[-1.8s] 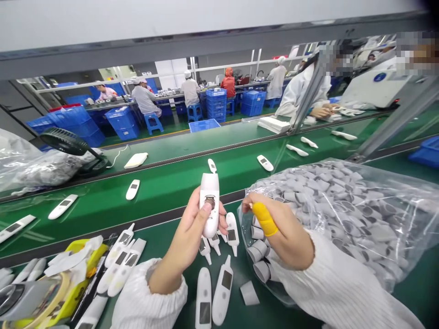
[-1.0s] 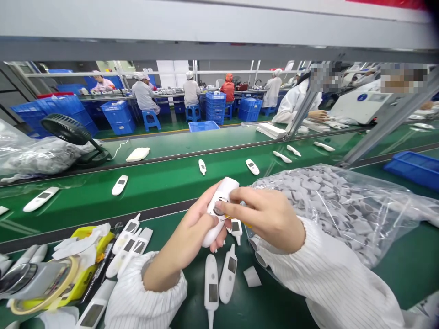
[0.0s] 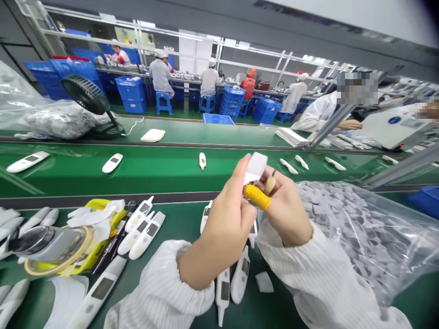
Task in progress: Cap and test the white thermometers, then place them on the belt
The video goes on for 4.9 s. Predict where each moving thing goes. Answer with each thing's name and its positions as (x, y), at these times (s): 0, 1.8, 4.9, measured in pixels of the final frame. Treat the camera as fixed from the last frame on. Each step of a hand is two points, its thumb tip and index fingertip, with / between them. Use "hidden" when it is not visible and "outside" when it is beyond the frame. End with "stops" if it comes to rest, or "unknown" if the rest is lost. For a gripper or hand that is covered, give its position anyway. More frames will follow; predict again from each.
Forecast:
white thermometer: (251, 181) (173, 143) (207, 188)
white thermometer: (289, 166) (289, 166) (250, 162)
left hand: (246, 202)/(250, 156) (195, 161)/(178, 128) (255, 150)/(255, 152)

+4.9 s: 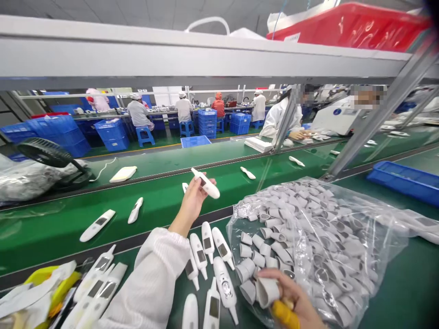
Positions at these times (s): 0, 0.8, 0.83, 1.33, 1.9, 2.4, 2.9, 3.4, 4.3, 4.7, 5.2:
white thermometer: (206, 184) (180, 311) (175, 320) (173, 304) (185, 288) (177, 275) (167, 276) (156, 278) (169, 271) (167, 267) (167, 265)
white probe cap: hidden (218, 226) (214, 232) (211, 224) (212, 219) (202, 204) (193, 207) (182, 210) (193, 208) (188, 204) (187, 204)
small wooden-handled pry tool: hidden (258, 240) (249, 244) (242, 250) (240, 244) (232, 233) (226, 224) (202, 238) (219, 279) (195, 286) (201, 271)
left hand: (202, 174)/(207, 174) (219, 273)/(206, 216) (220, 272)/(207, 216) (215, 263)/(206, 217) (213, 249)/(199, 256) (199, 247)/(201, 228) unknown

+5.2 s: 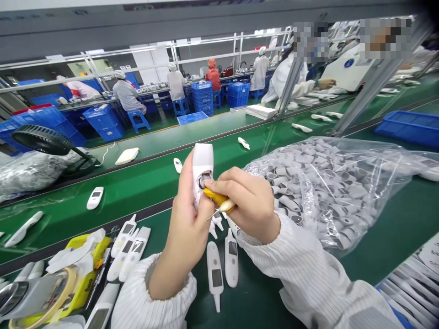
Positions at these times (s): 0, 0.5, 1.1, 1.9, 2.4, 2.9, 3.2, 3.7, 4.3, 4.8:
white thermometer: (202, 179) (211, 179) (208, 175) (43, 221) stops
white thermometer: hidden hidden hidden (189, 218) (197, 190) (216, 200) (219, 200) (217, 190) (212, 184) (197, 184)
white probe cap: (203, 154) (214, 157) (210, 156) hidden hidden hidden hidden hidden hidden hidden
white probe cap: hidden hidden hidden hidden (251, 156) (234, 155) (228, 163) (225, 166) (219, 163) (194, 161)
small wooden-handled pry tool: (226, 206) (237, 175) hidden hidden (270, 169) (264, 158) (262, 164) (254, 172) (228, 179) (212, 183)
left hand: (207, 188)/(196, 149) (216, 194)/(207, 151) (213, 184)/(204, 152) (189, 202)/(184, 201) (204, 194)/(193, 176) (233, 208)/(208, 164) (231, 205)/(207, 163) (227, 198)/(214, 192) (226, 192)/(211, 195) (199, 182)/(205, 178)
right hand: (210, 187)/(206, 190) (206, 187)/(218, 177) (261, 196)/(256, 196) (259, 192)/(251, 186) (266, 147)/(248, 151) (239, 154)/(228, 144) (234, 159)/(219, 146) (231, 162)/(213, 148) (234, 158)/(222, 148) (216, 181)/(221, 189)

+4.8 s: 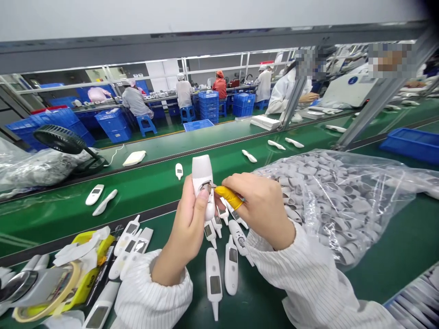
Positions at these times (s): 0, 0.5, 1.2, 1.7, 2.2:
white thermometer: (204, 187) (205, 200) (207, 192) (194, 176) (78, 181)
white thermometer: (179, 170) (179, 170) (179, 170) (179, 170) (130, 176)
white probe cap: (202, 166) (212, 176) (210, 172) (192, 162) (60, 164)
small wooden-handled pry tool: (217, 187) (232, 210) (228, 225) (208, 177) hidden
left hand: (206, 186)/(211, 182) (208, 200)/(216, 176) (210, 203)/(208, 169) (198, 194)/(186, 157) (99, 183)/(78, 162)
right hand: (221, 186)/(225, 194) (217, 193)/(205, 191) (212, 202)/(207, 201) (186, 185)/(201, 185) (125, 194)/(126, 188)

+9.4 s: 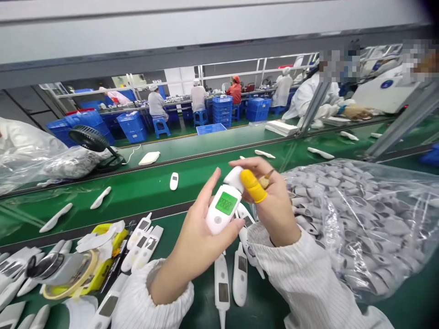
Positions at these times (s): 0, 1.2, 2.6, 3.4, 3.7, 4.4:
white thermometer: (224, 207) (223, 196) (203, 185) (211, 197) (209, 193) (214, 193)
white probe cap: (235, 178) (231, 177) (206, 169) (216, 173) (211, 171) (215, 172)
small wooden-handled pry tool: (264, 181) (260, 184) (213, 190) (247, 203) (234, 222) hidden
left hand: (241, 215)/(218, 171) (232, 203)/(220, 208) (201, 185)/(202, 166) (211, 205)/(215, 172) (211, 204)/(209, 168) (215, 202)/(210, 168)
right hand: (238, 172)/(236, 166) (238, 173)/(229, 163) (227, 195)/(230, 205) (227, 190)/(217, 189) (217, 200)/(211, 199) (233, 193)/(228, 181)

